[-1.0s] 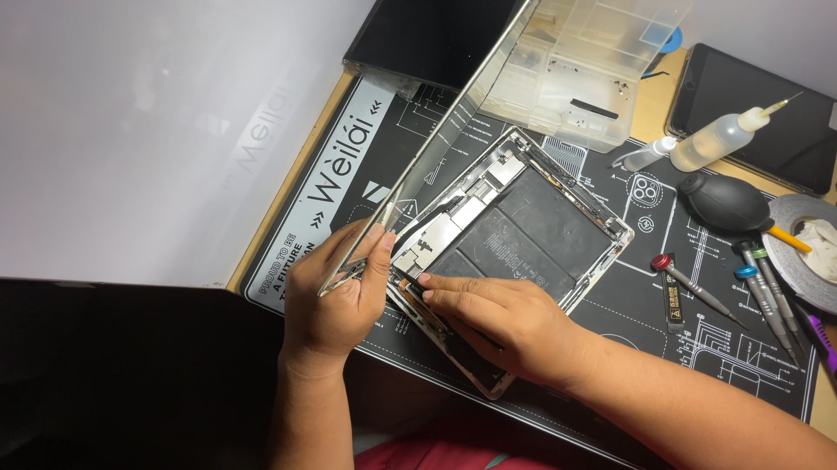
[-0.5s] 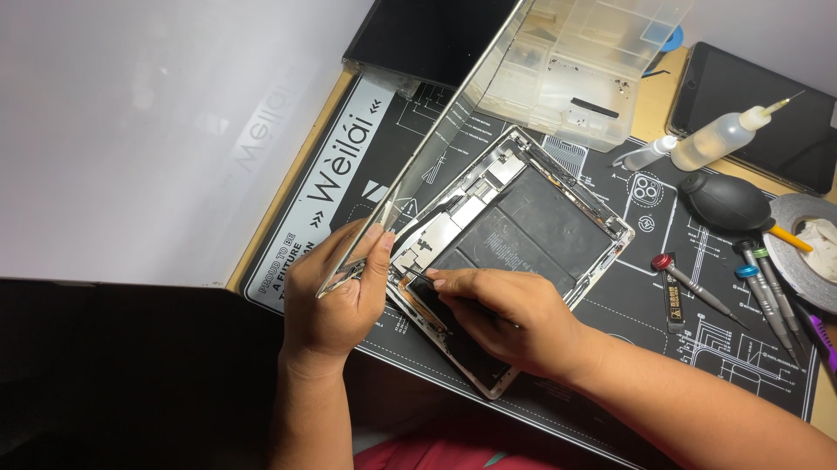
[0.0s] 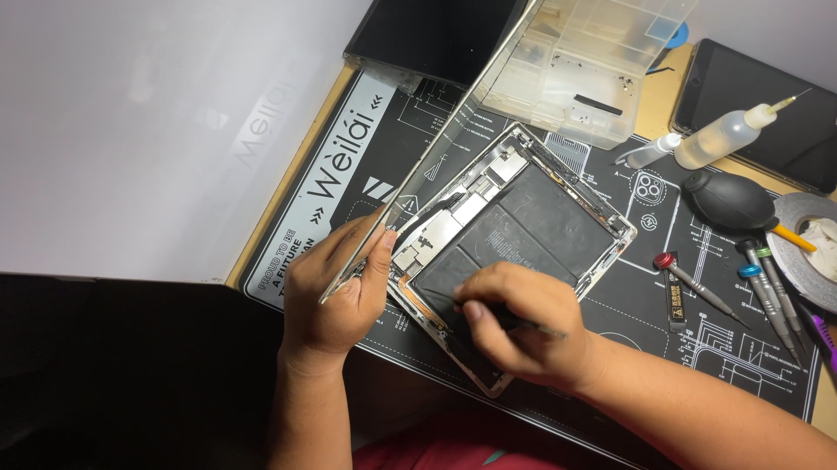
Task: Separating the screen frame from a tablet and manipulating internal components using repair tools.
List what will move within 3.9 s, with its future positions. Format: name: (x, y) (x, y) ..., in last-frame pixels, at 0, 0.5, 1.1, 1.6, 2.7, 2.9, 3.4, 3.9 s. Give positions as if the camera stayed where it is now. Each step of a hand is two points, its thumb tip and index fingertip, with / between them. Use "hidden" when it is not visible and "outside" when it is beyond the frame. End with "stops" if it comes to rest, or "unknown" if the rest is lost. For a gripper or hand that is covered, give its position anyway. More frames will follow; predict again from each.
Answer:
glass tablet screen frame: (433, 144) (432, 144) (446, 136) (475, 126) (582, 154) (614, 160) (593, 146) (584, 149)
black spudger tool: (504, 315) (483, 273) (663, 192) (614, 187) (670, 250) (671, 253) (672, 260) (680, 252)
left hand: (390, 231)/(390, 214) (382, 231)/(385, 216) (388, 238)/(388, 236) (400, 237)/(393, 228) (481, 253)/(495, 219) (493, 248)/(516, 216) (495, 232)/(514, 205) (490, 233)/(507, 206)
right hand: (462, 302)/(452, 298) (493, 272)/(462, 261) (635, 240)/(642, 230) (602, 222)/(618, 210) (669, 276)/(685, 273) (673, 281)/(686, 278) (666, 288)/(682, 285) (662, 290)/(678, 279)

